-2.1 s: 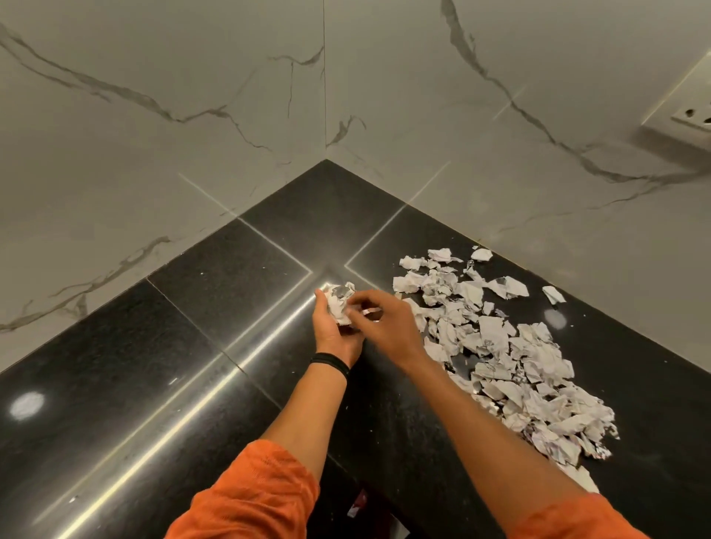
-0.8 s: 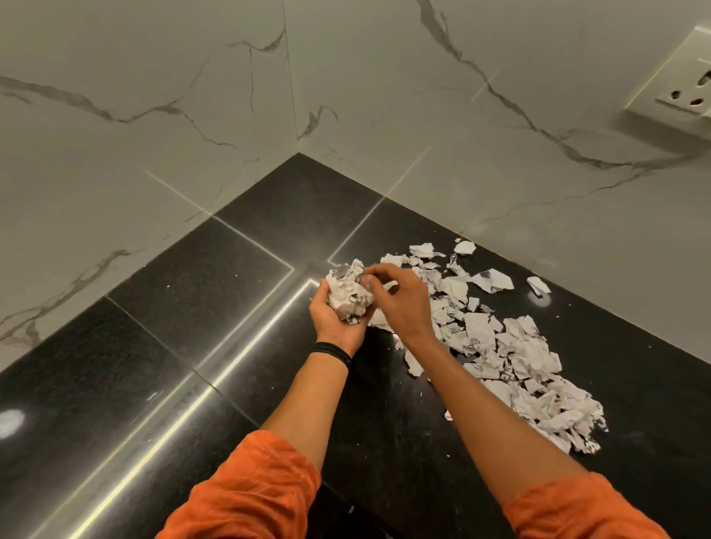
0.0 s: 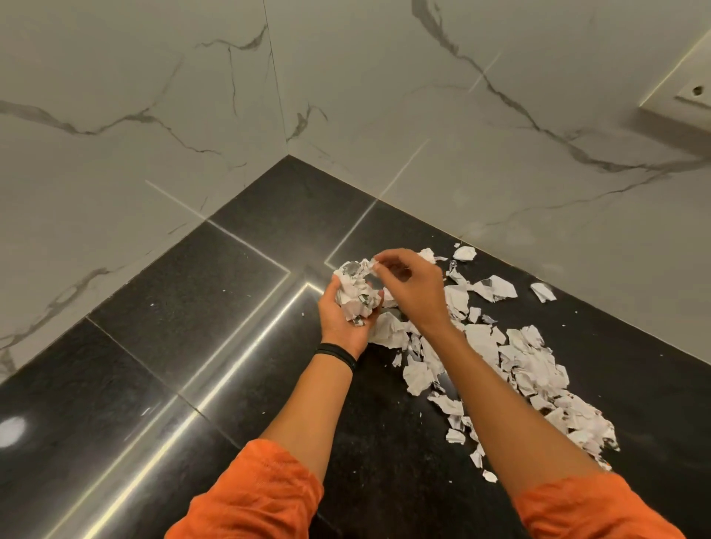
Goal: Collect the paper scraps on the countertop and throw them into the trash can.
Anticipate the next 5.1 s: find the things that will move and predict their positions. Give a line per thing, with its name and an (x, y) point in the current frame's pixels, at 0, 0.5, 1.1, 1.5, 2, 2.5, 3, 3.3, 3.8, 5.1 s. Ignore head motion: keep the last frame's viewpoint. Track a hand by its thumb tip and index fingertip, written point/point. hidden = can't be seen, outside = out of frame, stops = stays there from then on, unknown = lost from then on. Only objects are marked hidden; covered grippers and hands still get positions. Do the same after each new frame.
handful of white paper scraps: (357, 291) (369, 284) (378, 280) (379, 283) (370, 280) (382, 293) (396, 287) (415, 265) (416, 274) (414, 286)
left hand: (344, 275)/(365, 270) (355, 275)/(375, 267) (364, 267)/(382, 262) (369, 270)/(395, 267) (355, 261)/(374, 259) (369, 272)/(393, 266) (381, 266)/(402, 263) (400, 244)/(420, 242) (401, 252)/(426, 249) (401, 266)/(428, 262)
right hand: (378, 266)/(378, 259) (403, 261)/(398, 254) (437, 248)/(438, 238) (385, 290)/(384, 284) (414, 266)/(409, 255) (394, 261)/(390, 248) (433, 257)/(426, 247) (468, 250)/(455, 235) (463, 253)/(462, 250) (460, 268)/(456, 261)

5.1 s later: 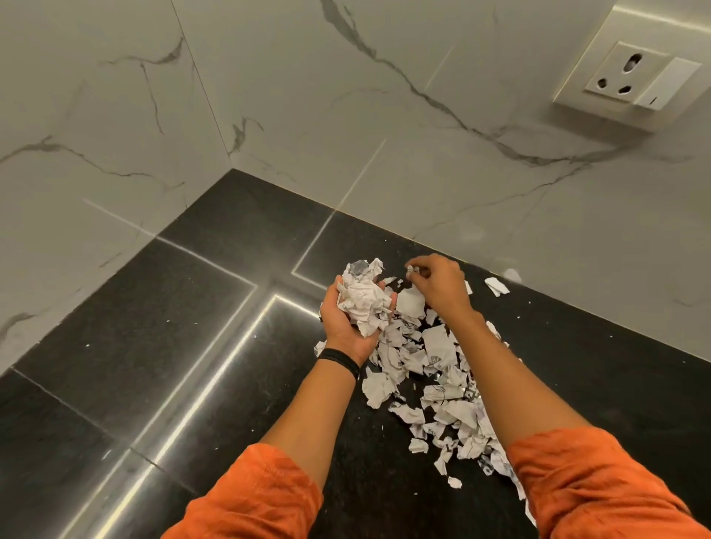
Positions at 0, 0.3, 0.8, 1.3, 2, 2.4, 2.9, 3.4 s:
handful of white paper scraps: (363, 297) (363, 318) (355, 316) (343, 299) (337, 325) (316, 387) outside outside
left hand: (348, 277)/(375, 270) (348, 288)/(371, 279) (339, 290)/(369, 282) (326, 281)/(352, 275) (328, 292)/(356, 279) (315, 320)/(348, 307) (299, 455)/(338, 422) outside
right hand: (410, 272)/(407, 264) (369, 284)/(366, 273) (392, 267)/(385, 261) (385, 290)/(378, 283) (347, 305)/(335, 302) (326, 325)/(331, 314) (308, 479)/(319, 440) outside

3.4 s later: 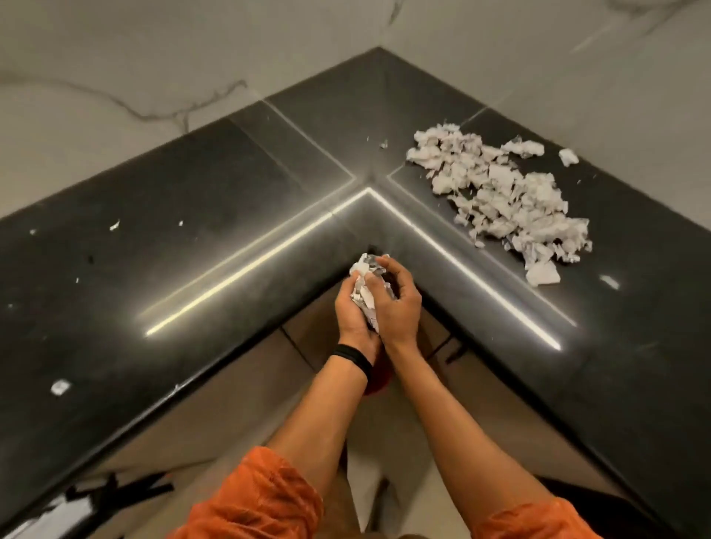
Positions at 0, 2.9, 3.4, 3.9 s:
handful of white paper scraps: (368, 289) (371, 370) stops
right hand: (368, 277)/(376, 262) (438, 285)/(435, 276) (535, 268)/(542, 255) (531, 280)/(544, 269)

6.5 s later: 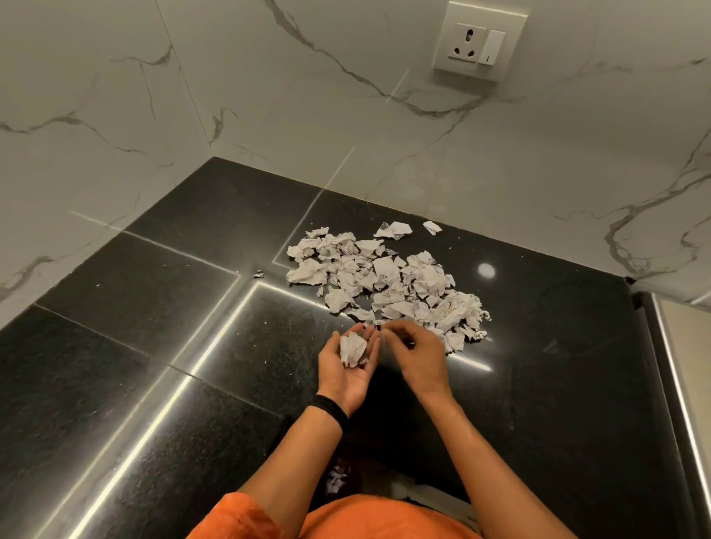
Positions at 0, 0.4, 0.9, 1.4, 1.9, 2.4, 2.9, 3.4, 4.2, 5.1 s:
handful of white paper scraps: (352, 349) (331, 353) (336, 349) (326, 346) (308, 343) (240, 317) (253, 318) (297, 320) (301, 311) (301, 308)
left hand: (342, 333)/(365, 328) (322, 338)/(343, 331) (324, 333)/(343, 328) (314, 330)/(335, 323) (293, 328)/(312, 320) (225, 307)/(240, 296) (239, 307)/(255, 299) (283, 307)/(299, 299) (288, 299)/(301, 290) (285, 296)/(303, 286)
right hand: (385, 333)/(381, 327) (366, 341)/(359, 322) (362, 333)/(363, 327) (357, 326)/(353, 317) (320, 328)/(316, 318) (254, 274)/(248, 266) (269, 290)/(263, 286) (337, 308)/(331, 296) (317, 281)/(312, 283) (323, 273)/(319, 268)

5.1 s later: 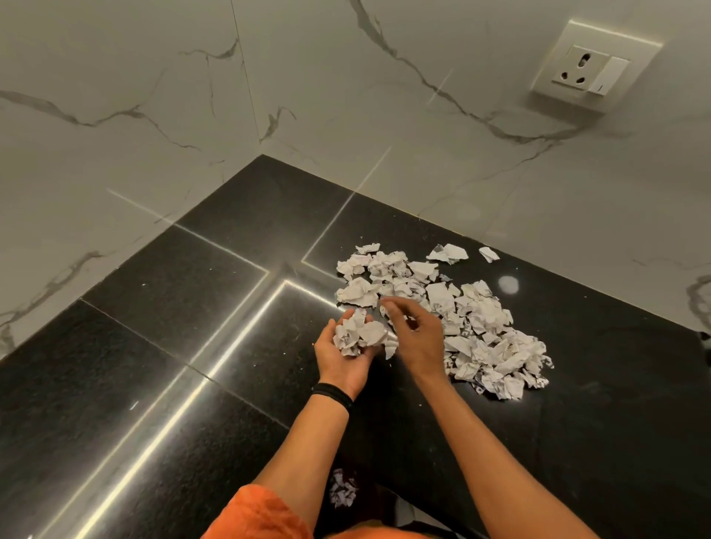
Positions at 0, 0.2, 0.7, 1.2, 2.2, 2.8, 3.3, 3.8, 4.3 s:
handful of white paper scraps: (354, 335) (354, 335) (349, 341) (355, 340) (367, 346) (360, 342) (365, 334) (359, 334) (358, 331)
left hand: (339, 320)/(358, 310) (343, 323)/(360, 314) (337, 327)/(353, 321) (346, 323)/(364, 313) (363, 326)/(378, 320) (355, 325)/(367, 321) (362, 315)/(375, 310) (355, 316)/(365, 314) (350, 313)/(366, 308)
right hand: (388, 305)/(383, 299) (396, 338)/(393, 327) (395, 349)/(390, 344) (375, 336)/(366, 318) (383, 329)/(378, 320) (400, 341)/(397, 335) (399, 315)/(397, 307) (411, 325)/(411, 318) (395, 303)/(392, 300)

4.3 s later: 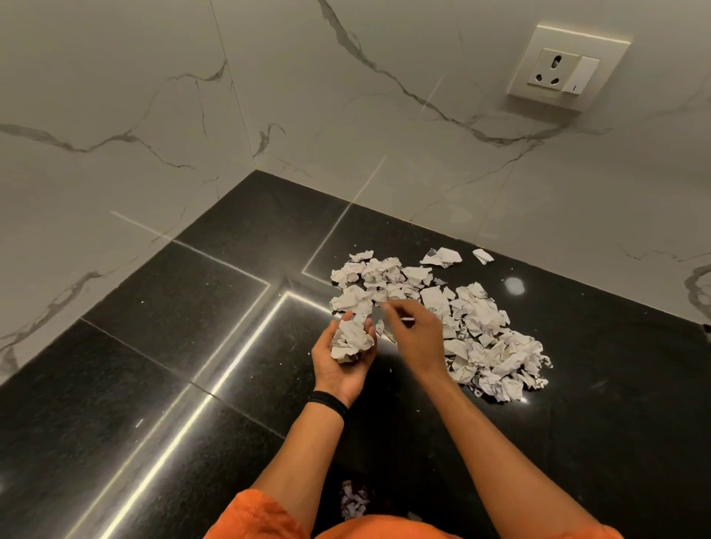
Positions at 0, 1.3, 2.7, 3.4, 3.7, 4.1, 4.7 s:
handful of white paper scraps: (351, 339) (339, 337) (332, 332) (341, 340) (337, 348) (303, 358) (260, 371)
left hand: (343, 321)/(358, 315) (332, 320)/(346, 313) (320, 314)/(337, 306) (330, 319)/(345, 314) (339, 319)/(352, 315) (297, 337)/(307, 324) (246, 353)/(259, 339)
right hand: (386, 309)/(382, 306) (359, 298)/(352, 291) (371, 312)/(367, 295) (369, 307)/(366, 299) (336, 348)/(328, 338) (317, 321)/(308, 314) (312, 355)/(302, 350)

